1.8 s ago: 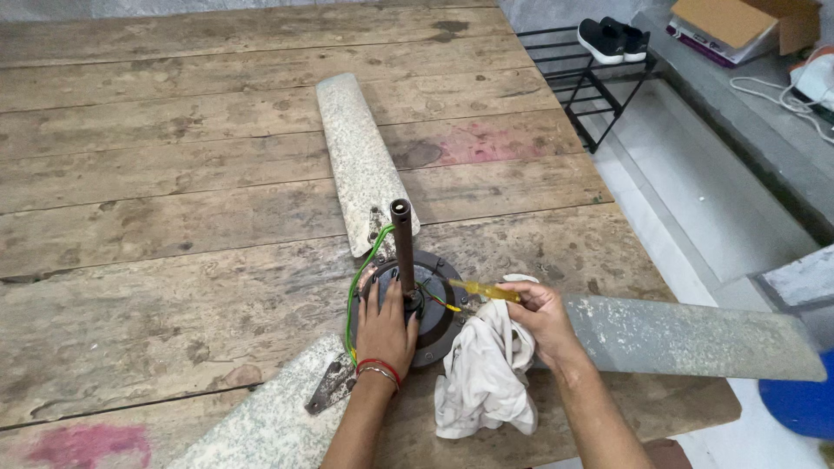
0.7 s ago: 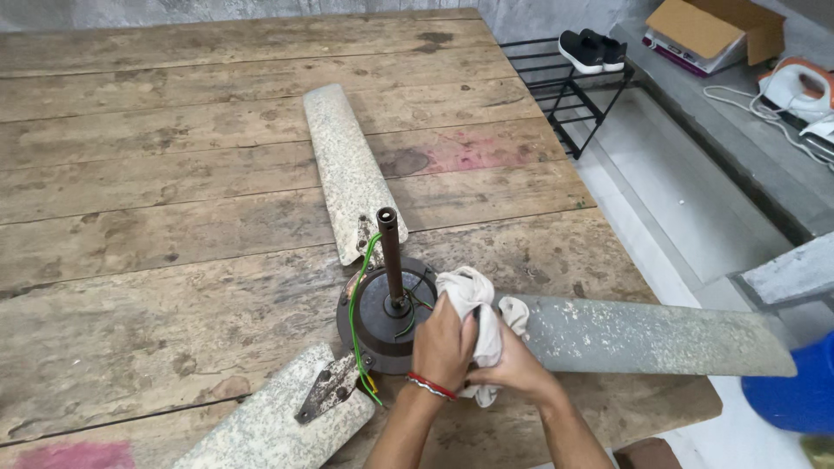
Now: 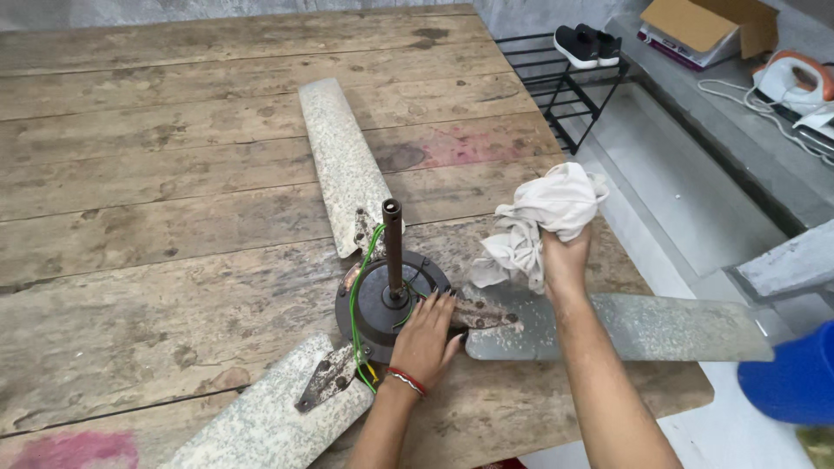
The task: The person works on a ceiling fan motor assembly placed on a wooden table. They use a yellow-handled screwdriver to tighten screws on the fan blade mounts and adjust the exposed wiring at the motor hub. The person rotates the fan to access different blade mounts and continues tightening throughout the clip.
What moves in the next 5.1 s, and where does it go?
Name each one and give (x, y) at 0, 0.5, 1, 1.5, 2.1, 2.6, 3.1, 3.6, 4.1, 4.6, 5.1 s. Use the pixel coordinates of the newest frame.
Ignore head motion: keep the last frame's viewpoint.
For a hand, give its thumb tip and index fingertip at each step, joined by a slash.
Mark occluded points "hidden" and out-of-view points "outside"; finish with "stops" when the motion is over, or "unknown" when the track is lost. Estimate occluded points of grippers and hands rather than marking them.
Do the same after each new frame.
yellow-handled screwdriver: (515, 199) (495, 238) (482, 302) (469, 294) (460, 287) (451, 284) (451, 276) stops
white cloth rag: (543, 219) (464, 242) stops
left hand: (460, 337)/(450, 296) (444, 354)/(444, 309) (434, 358)/(430, 311) (434, 358)/(429, 312) (452, 353)/(437, 300) (448, 302)/(449, 271) (450, 289)/(447, 272) stops
right hand: (538, 210)/(560, 187) (487, 282)/(495, 252) (488, 299)/(498, 289) (473, 288)/(480, 281) (457, 280)/(467, 264) (459, 278)/(453, 259) (447, 278)/(454, 265) (452, 285)/(455, 254) (452, 280)/(446, 259) (449, 281)/(439, 250) (449, 281)/(442, 259)

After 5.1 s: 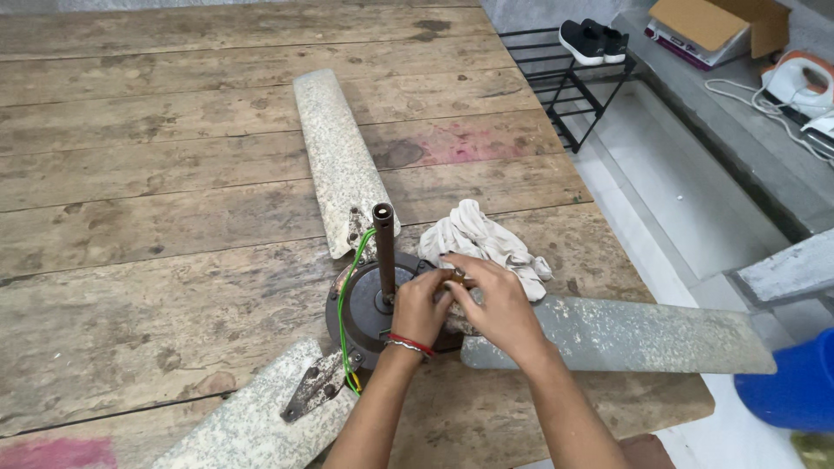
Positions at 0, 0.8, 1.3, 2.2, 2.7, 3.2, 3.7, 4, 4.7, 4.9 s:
yellow-handled screwdriver: (455, 278) (454, 276) (455, 277) (442, 281) (452, 281) (438, 287) stops
left hand: (453, 290)/(451, 274) (454, 288)/(457, 260) (453, 292)/(458, 263) (449, 293)/(440, 281) (450, 291)/(449, 276) (438, 292)/(435, 278) stops
right hand: (455, 285)/(448, 261) (464, 275)/(457, 255) (467, 280)/(460, 255) (451, 286)/(452, 265) (472, 292)/(464, 255) (444, 313)/(445, 298) (451, 305)/(446, 297) (445, 300)/(454, 291) (451, 397)/(443, 394) (451, 395)/(442, 389)

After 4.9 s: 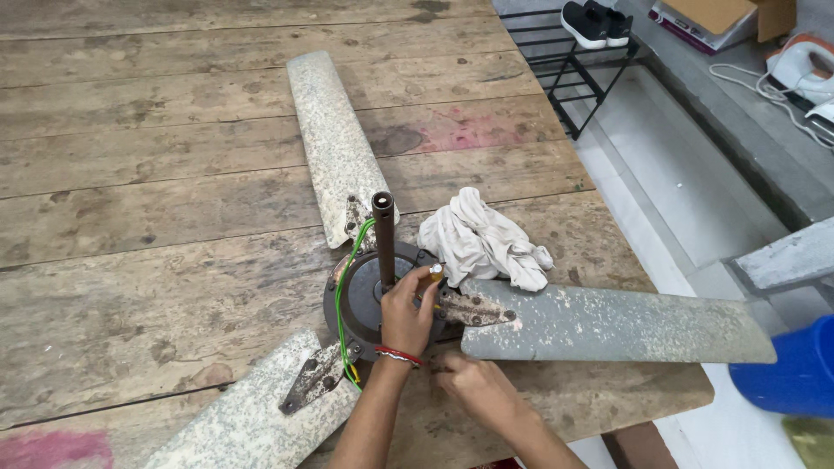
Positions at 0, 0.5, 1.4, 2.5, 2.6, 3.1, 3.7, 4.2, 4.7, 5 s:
yellow-handled screwdriver: (435, 276) (453, 276) (452, 286) (451, 292) (453, 291) (447, 294) (453, 297) (457, 299) (446, 290) (439, 296)
left hand: (434, 284)/(432, 268) (447, 293)/(445, 277) (451, 300)/(448, 284) (446, 304)/(450, 288) (447, 306)/(447, 293) (449, 304)/(442, 289) (440, 336)/(434, 289) (435, 335)/(437, 296) (438, 318)/(437, 295) (441, 305)/(446, 267)
right hand: (449, 384)/(440, 378) (453, 286)/(452, 256) (456, 292)/(454, 270) (458, 296)/(446, 280) (460, 298)/(443, 280) (451, 301)/(440, 288) (477, 278)/(473, 290) (482, 277)/(482, 292) (448, 273)/(449, 290) (459, 272)/(456, 287)

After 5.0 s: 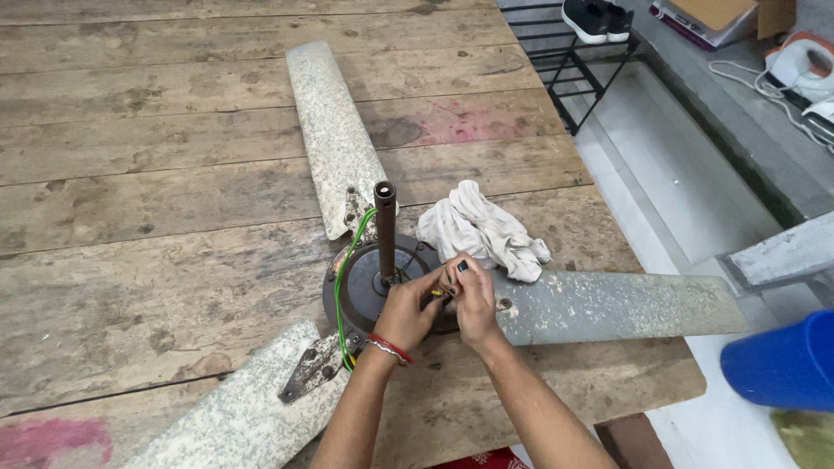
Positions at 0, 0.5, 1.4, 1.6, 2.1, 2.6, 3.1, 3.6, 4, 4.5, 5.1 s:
left hand: (442, 301)/(447, 263) (440, 297)/(447, 276) (444, 301)/(448, 257) (446, 301)/(455, 277) (447, 298)/(449, 273) (447, 297)/(448, 259) (452, 299)/(450, 283) (450, 299)/(455, 285) (451, 300)/(452, 284) (446, 300)/(452, 258) (449, 298)/(450, 257)
right hand: (461, 268)/(457, 283) (457, 265)/(455, 284) (462, 274)/(456, 269) (465, 279)/(458, 276) (463, 277)/(453, 284) (455, 269)/(445, 273) (460, 268)/(453, 265) (471, 275)/(463, 279) (466, 278)/(464, 291) (476, 275)/(472, 293) (464, 280)/(455, 289)

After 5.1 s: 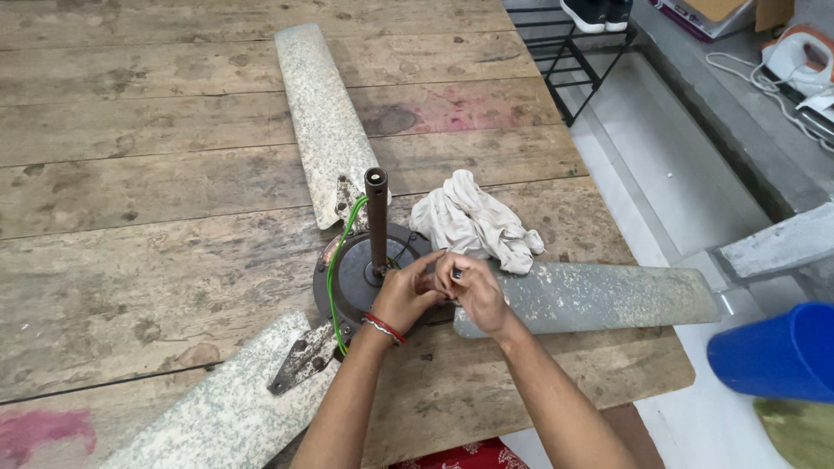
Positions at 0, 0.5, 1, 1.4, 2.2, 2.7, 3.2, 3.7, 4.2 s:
left hand: (442, 294)/(444, 253) (441, 293)/(441, 271) (444, 295)/(445, 279) (447, 294)/(452, 280) (443, 293)/(448, 271) (442, 293)/(447, 270) (447, 294)/(445, 284) (447, 292)/(449, 277) (443, 291)/(436, 281)
right hand: (458, 277)/(448, 286) (436, 275)/(448, 274) (447, 265)/(463, 271) (454, 265)/(473, 274) (446, 274)/(458, 271) (442, 282)/(454, 271) (438, 282)/(457, 272) (450, 283)/(456, 274) (437, 266)/(435, 252)

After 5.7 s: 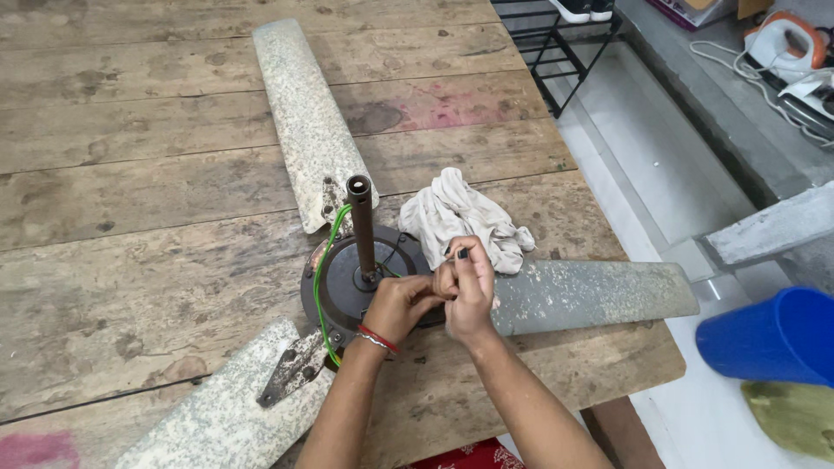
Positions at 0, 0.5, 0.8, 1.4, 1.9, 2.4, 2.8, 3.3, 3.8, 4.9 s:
yellow-handled screwdriver: (446, 289) (455, 298) (452, 293) (447, 281) (446, 279) (439, 273) (433, 288) (442, 265) (444, 285) (447, 263)
left hand: (440, 302)/(439, 290) (427, 315)/(432, 268) (429, 315)/(420, 267) (431, 318)/(419, 275) (429, 317)/(419, 278) stops
right hand: (461, 255)/(452, 259) (500, 264)/(492, 263) (486, 263)/(479, 262) (462, 239)/(455, 239) (458, 262)/(456, 249) (445, 250)/(435, 254) (442, 266)/(426, 252) (443, 232)/(425, 249) (475, 254)/(472, 251) (457, 228)/(444, 233)

